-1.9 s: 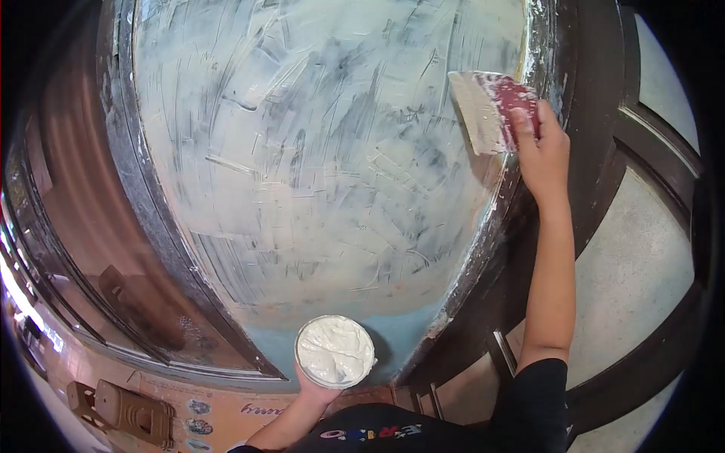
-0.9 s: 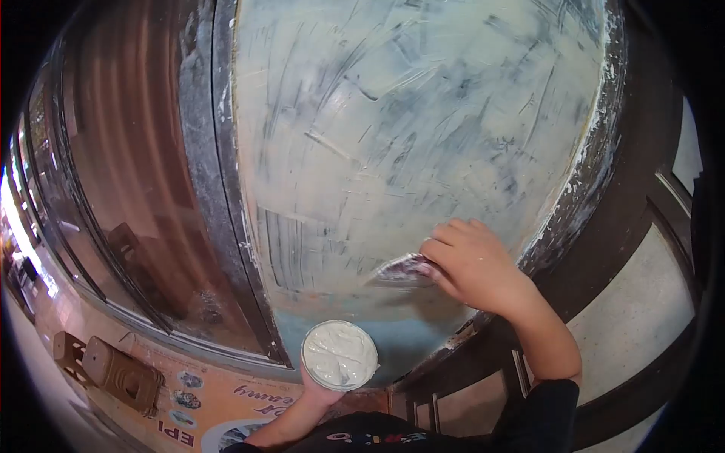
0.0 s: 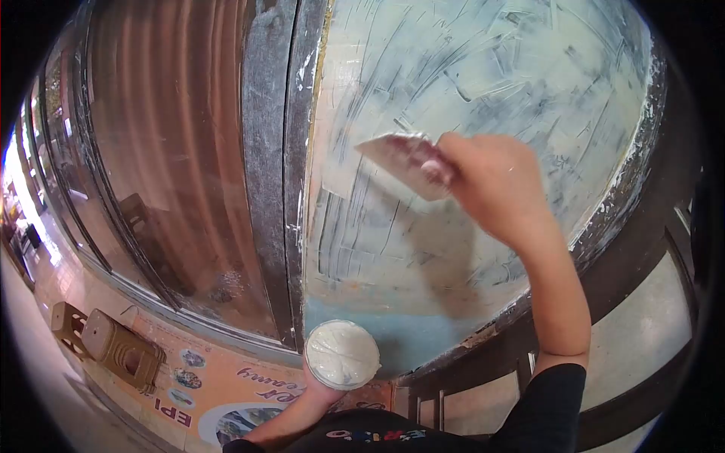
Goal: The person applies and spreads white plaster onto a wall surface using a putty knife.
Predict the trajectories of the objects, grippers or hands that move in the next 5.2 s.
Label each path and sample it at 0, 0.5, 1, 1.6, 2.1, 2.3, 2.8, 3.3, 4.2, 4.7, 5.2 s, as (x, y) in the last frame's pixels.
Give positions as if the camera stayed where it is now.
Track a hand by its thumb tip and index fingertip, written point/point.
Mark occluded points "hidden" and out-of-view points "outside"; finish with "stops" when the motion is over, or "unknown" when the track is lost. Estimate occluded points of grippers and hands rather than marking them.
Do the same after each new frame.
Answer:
red putty knife: (408, 162) (376, 154) (352, 197) (456, 186) (390, 356) (401, 364) (409, 374) (384, 371) (369, 240) (352, 253) (348, 280)
round tub of white plaster: (342, 354) (337, 356) (331, 360) (344, 355) (384, 366) (392, 371) (379, 383) (323, 373) (251, 341) (253, 346) (251, 350)
left hand: (310, 341)/(340, 326) (305, 342)/(337, 329) (301, 345)/(331, 331) (314, 339)/(348, 328) (362, 351)/(387, 341) (370, 355)/(397, 345) (355, 375)/(381, 356) (289, 364)/(320, 346) (222, 324)/(254, 316) (231, 327)/(262, 324) (228, 330)/(257, 325)
right hand: (428, 179)/(441, 174) (395, 172)/(408, 166) (375, 207)/(386, 203) (482, 208)/(493, 209) (400, 356)/(403, 345) (412, 363)/(412, 350) (421, 376)/(424, 360) (403, 378)/(397, 370) (369, 264)/(361, 264) (356, 272)/(348, 275) (354, 295)/(345, 296)

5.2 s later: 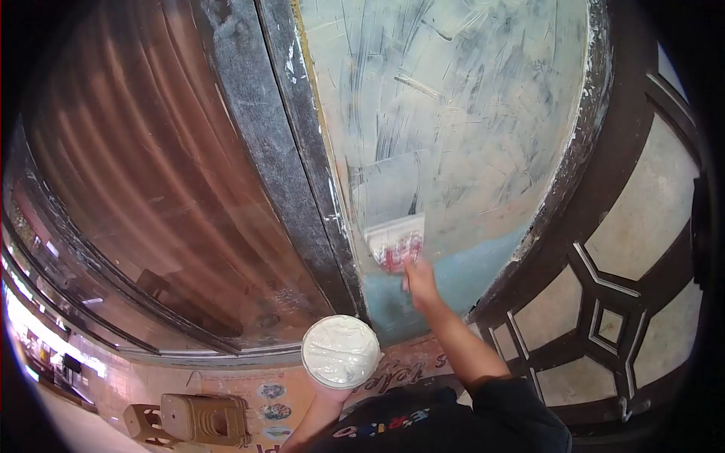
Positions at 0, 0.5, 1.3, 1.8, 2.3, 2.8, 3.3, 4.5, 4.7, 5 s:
red putty knife: (397, 243) (404, 273) (434, 217) (433, 286) (428, 296) (439, 187) (461, 160) (416, 128) (541, 7) (472, 74)
round tub of white plaster: (341, 352) (349, 352) (402, 341) (396, 342) (389, 344) (377, 352) (382, 349) (384, 352) (391, 349) (414, 343)
left hand: (310, 345)/(336, 325) (320, 345)/(347, 328) (369, 338)/(398, 314) unknown
right hand: (409, 255)/(400, 260) (412, 279)/(408, 287) (446, 235)/(438, 242) (447, 285)/(441, 287) (434, 291)/(424, 281) (454, 196)/(454, 186) (482, 166)/(479, 157) (439, 106)/(446, 94) (550, 11)/(550, 13) (503, 54)/(503, 48)

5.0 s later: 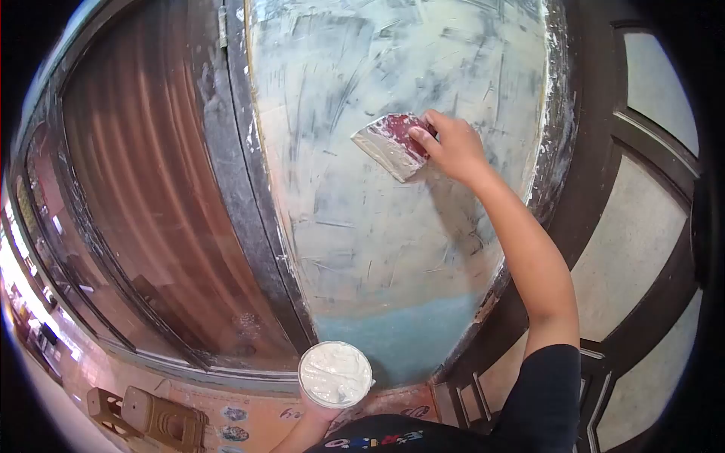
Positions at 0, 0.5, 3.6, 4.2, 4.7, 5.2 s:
red putty knife: (394, 144) (458, 45) outside outside (422, 110) (458, 156)
round tub of white plaster: (335, 375) (352, 373) hidden hidden (357, 356) (379, 363)
left hand: (306, 364)/(337, 350) (320, 368)/(349, 348) unknown
right hand: (421, 122)/(430, 116) (478, 43)/(483, 37) outside (440, 12)/outside (446, 129)/(431, 117) (461, 187)/(451, 177)

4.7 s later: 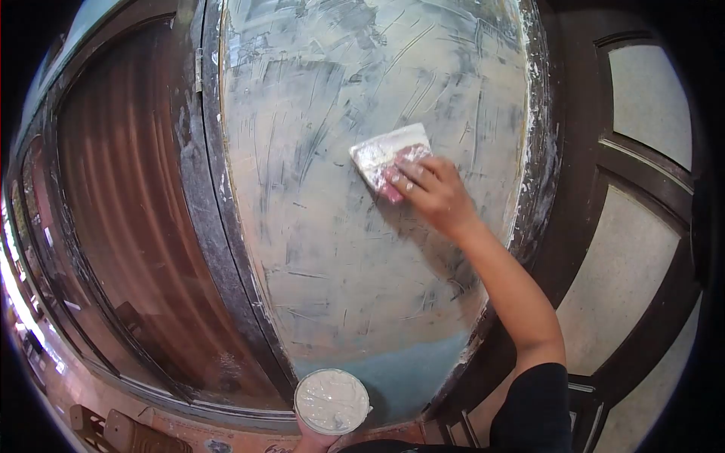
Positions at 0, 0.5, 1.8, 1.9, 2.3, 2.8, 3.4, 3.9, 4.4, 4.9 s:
red putty knife: (392, 160) (432, 205) (441, 347) (448, 339) (437, 345) (423, 362) (429, 342) (433, 340) (394, 353) (369, 361)
round tub of white plaster: (332, 402) (355, 409) (382, 405) (384, 405) (393, 390) (396, 388) (392, 385) (379, 389) (358, 378) (319, 376)
left hand: (302, 392)/(333, 378) (323, 400)/(354, 385) unknown
right hand: (417, 178)/(401, 166) (436, 237)/(424, 227) (447, 360)/(445, 354) (458, 346)/(458, 339) (449, 351)/(452, 342) (444, 370)/(441, 360) (440, 351)/(441, 346) (446, 351)/(442, 344) (411, 354)/(411, 348) (376, 346)/(365, 339)

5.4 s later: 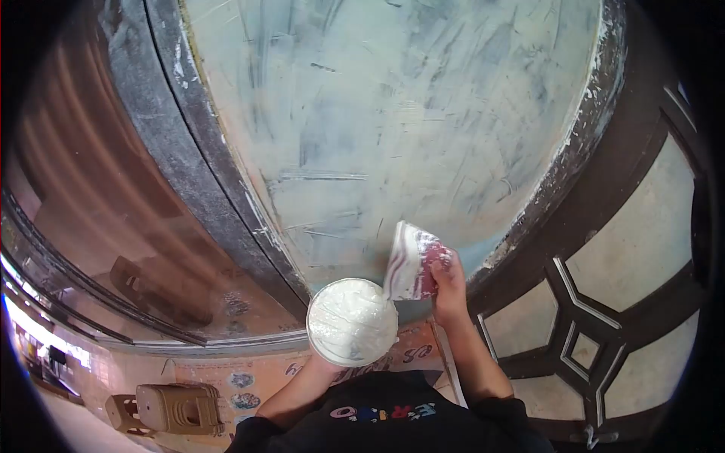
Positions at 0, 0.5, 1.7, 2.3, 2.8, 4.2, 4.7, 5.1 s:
red putty knife: (415, 263) (415, 272) (470, 254) (464, 264) (475, 255) (489, 209) (482, 217) (480, 220)
round tub of white plaster: (352, 323) (392, 300) (426, 289) (432, 296) (437, 307) (439, 326) stops
left hand: (331, 303)/(363, 294) (351, 289)/(386, 267) (394, 288)/(417, 259) (404, 287)/(429, 264) (408, 298)/(435, 276) (411, 320)/(436, 298) stops
right hand: (441, 259)/(439, 247) (424, 263)/(419, 244) (491, 252)/(483, 260) (485, 265)/(484, 229) (487, 261)/(488, 252) (498, 219)/(489, 216) (490, 228)/(482, 229) (487, 232)/(481, 233)

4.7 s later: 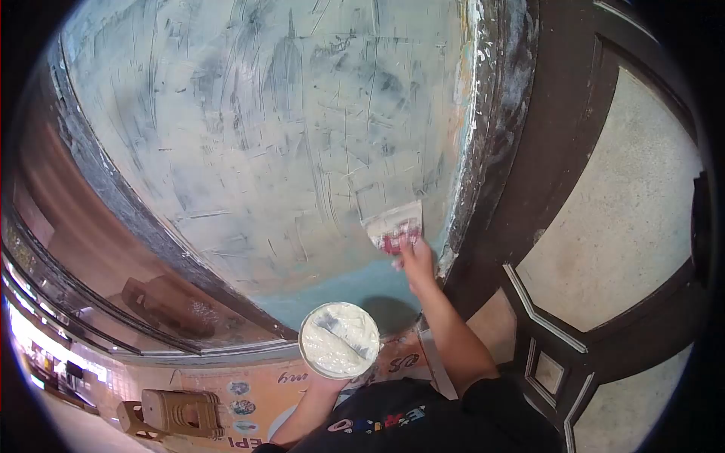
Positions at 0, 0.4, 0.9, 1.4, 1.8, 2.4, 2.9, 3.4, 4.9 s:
red putty knife: (395, 228) (399, 230) (411, 231) (418, 214) (418, 258) (346, 318) (310, 330) (350, 219) (391, 220)
round tub of white plaster: (339, 340) (337, 339) (339, 334) (344, 328) (358, 329) (350, 327) (321, 334) (291, 316) (315, 335)
left hand: (308, 333)/(336, 315) (305, 331)/(336, 312) (310, 325)/(338, 307) (316, 320)/(342, 304) (326, 320)/(354, 302) (319, 318)/(343, 297) (289, 328)/(310, 306) (258, 310)/(284, 286) (282, 327)/(311, 309)
right hand: (402, 238)/(400, 240) (406, 242)/(403, 243) (420, 246)/(415, 246) (430, 227)/(425, 230) (427, 263)/(424, 267) (364, 308)/(360, 297) (334, 327)/(320, 319) (363, 233)/(357, 230) (401, 239)/(396, 242)

